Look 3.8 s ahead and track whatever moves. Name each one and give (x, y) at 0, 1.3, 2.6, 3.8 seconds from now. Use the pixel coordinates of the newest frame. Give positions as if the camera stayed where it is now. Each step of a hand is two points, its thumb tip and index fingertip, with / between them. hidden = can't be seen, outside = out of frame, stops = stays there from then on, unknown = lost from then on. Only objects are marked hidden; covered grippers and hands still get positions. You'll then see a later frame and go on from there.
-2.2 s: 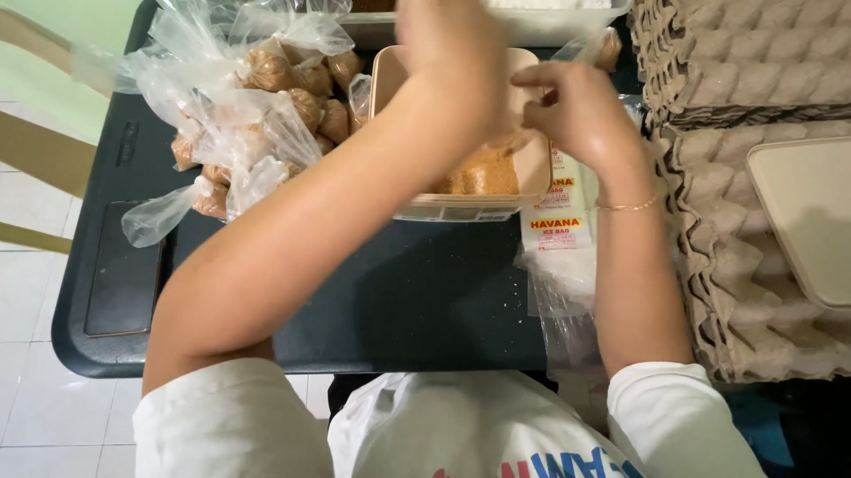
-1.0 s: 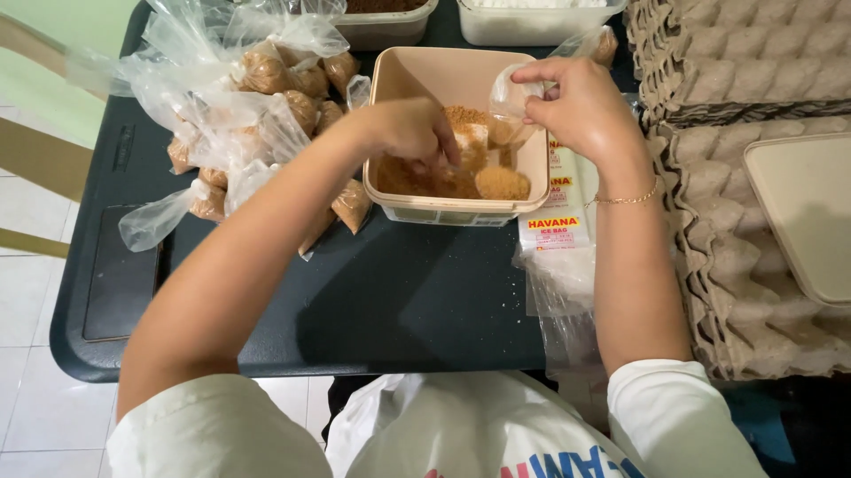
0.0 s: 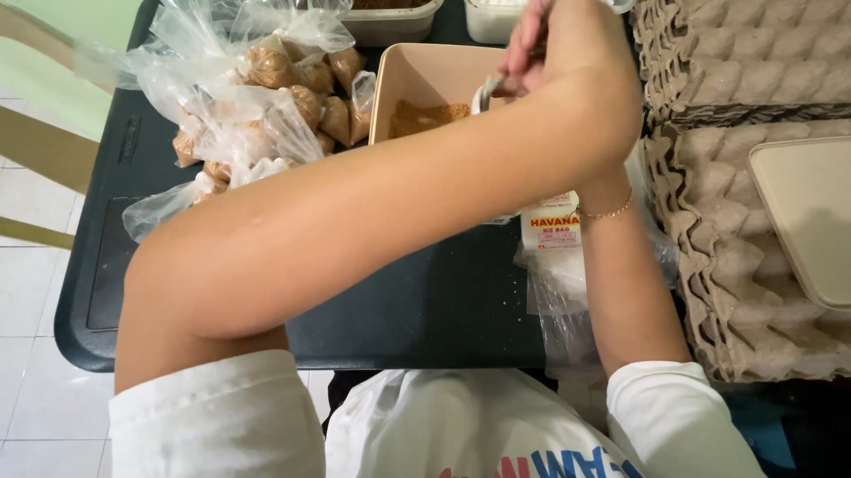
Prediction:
metal spoon: (503, 78) (460, 186) hidden (474, 165)
small clear plastic bag: (487, 96) (510, 122) hidden (510, 120)
left hand: (505, 84)/(505, 100) (445, 178)/(461, 188) (481, 110)/(483, 104) (442, 151)/(462, 164)
right hand: (520, 115)/(522, 116) (524, 113)/(510, 91) (530, 120)/(496, 113) (538, 113)/(513, 90)

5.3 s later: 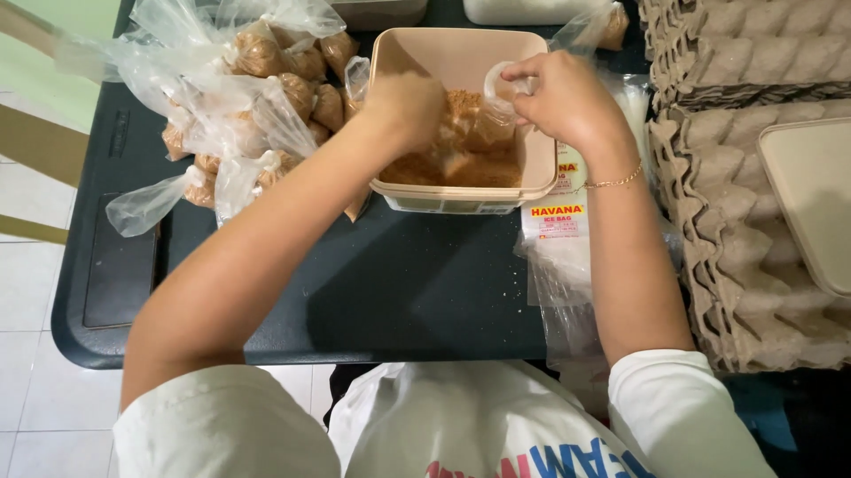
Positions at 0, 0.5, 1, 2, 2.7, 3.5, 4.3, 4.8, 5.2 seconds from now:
metal spoon: hidden (441, 96) hidden hidden hidden (358, 123) stops
small clear plastic bag: (496, 114) (495, 112) (499, 111) (510, 109) (508, 107) (500, 95) (500, 106) (517, 12) (516, 83)
left hand: (424, 121)/(424, 121) (407, 82)/(425, 92) (504, 68)/(532, 72) (391, 133)/(396, 140) (532, 32)/(500, 22) outside (499, 70)/(458, 85) (533, 90)/(539, 117) (498, 51)/(503, 80)
right hand: (523, 102)/(504, 81) (528, 104)/(501, 82) (527, 107)/(496, 77) (572, 53)/(544, 28) (590, 12)/outside (478, 177)/(450, 137) (497, 110)/(476, 101) outside (524, 70)/(521, 68)

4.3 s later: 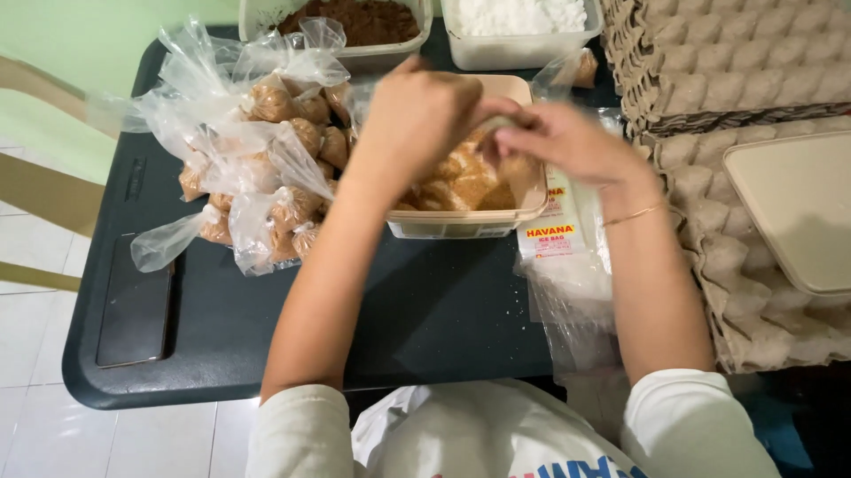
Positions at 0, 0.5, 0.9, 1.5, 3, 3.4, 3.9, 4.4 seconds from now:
small clear plastic bag: (495, 141) (506, 63) (509, 121) (480, 86) (503, 80) (498, 96) (500, 103) (509, 107)
left hand: (492, 111)/(457, 125) (524, 126)/(531, 149) (492, 95)/(497, 119) (509, 80)/(496, 75) (491, 65)/(489, 61) (493, 65)/(490, 69) (495, 72)/(486, 81) (504, 79)/(490, 80)
right hand: (492, 145)/(472, 138) (530, 44)/(535, 35) (514, 110)/(512, 108) (511, 64)/(498, 52) (504, 62)/(545, 31) (504, 62)/(549, 40) (507, 63)/(554, 44) (519, 63)/(553, 44)

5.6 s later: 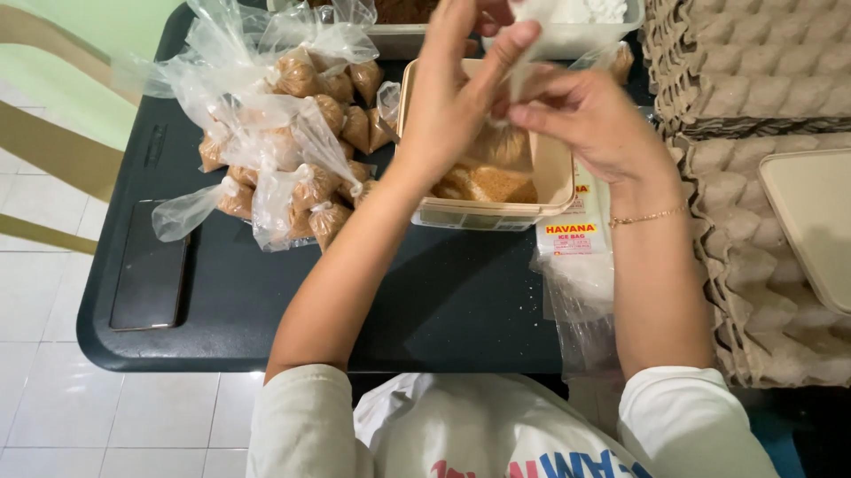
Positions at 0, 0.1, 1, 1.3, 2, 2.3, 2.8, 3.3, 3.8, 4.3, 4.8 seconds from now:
small clear plastic bag: (507, 126) (516, 107) (255, 227) stops
small clear plastic bag: hidden hidden hidden hidden (638, 143) (601, 97) (615, 50) (567, 41) (580, 48) (594, 42) (570, 29)
left hand: (531, 41)/(514, 37) (543, 74)/(525, 38) (252, 226)/(248, 204) (318, 247)/(334, 190) (616, 127)/(623, 127) (575, 53)/(589, 42) (580, 51)/(586, 53) (537, 21)/(546, 21) (566, 63)/(558, 51) (559, 62)/(565, 53) (541, 30)/(537, 29)
right hand: (511, 117)/(498, 103) (520, 90)/(513, 71) (685, 7)/outside (725, 3)/outside outside (619, 56)/(649, 31) (595, 49)/outside (584, 64)/(583, 36) (587, 43)/(600, 38) (591, 37)/(615, 9) (552, 45)/(581, 39)

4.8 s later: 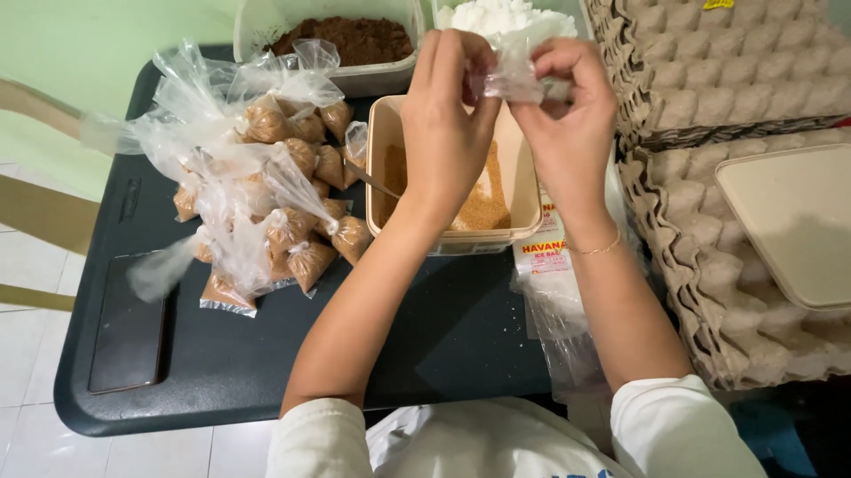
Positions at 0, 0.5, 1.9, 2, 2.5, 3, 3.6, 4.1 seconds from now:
small clear plastic bag: (516, 66) (525, 82) (532, 90) (516, 89) (525, 93) (497, 76) (497, 69) (487, 98)
left hand: (489, 69)/(484, 70) (504, 81)/(492, 87) (497, 96)/(502, 97) (491, 72)/(485, 80) (498, 75)/(509, 80) (481, 72)/(472, 59) (471, 99)/(484, 96) (393, 190)/(394, 202)
right hand: (503, 80)/(528, 74) (529, 70)/(540, 59) (542, 61)/(541, 50) (518, 73)/(522, 70) (522, 85)/(543, 73) (508, 92)/(523, 76) (520, 95)/(504, 92) (512, 100)/(494, 85)

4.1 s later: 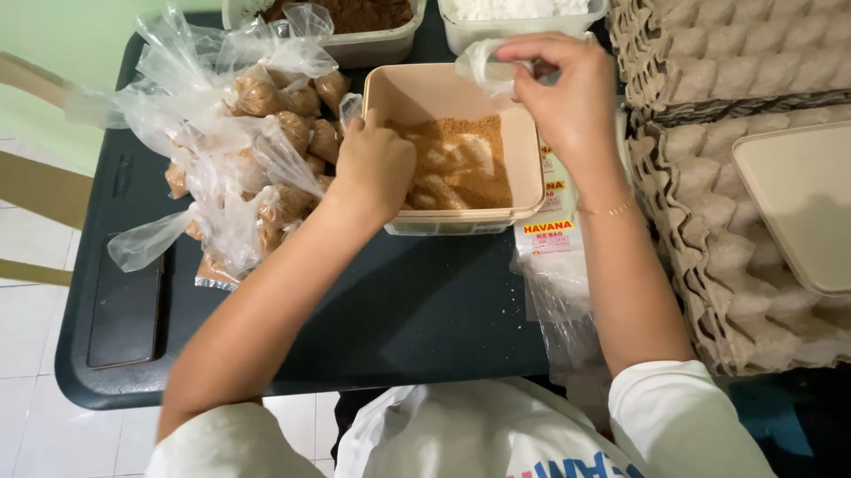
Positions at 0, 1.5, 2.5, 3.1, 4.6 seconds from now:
metal spoon: hidden (444, 133) (446, 157) hidden hidden
small clear plastic bag: (489, 69) (467, 83) (487, 84) (485, 140) (481, 122)
left hand: (391, 168)/(393, 180) (420, 139)/(435, 144) (393, 147)/(436, 161) (459, 110)/(459, 97) (404, 172)/(402, 174)
right hand: (516, 71)/(497, 54) (490, 80)/(475, 71) (508, 94)/(492, 71) (484, 129)/(459, 110) (504, 117)/(484, 95)

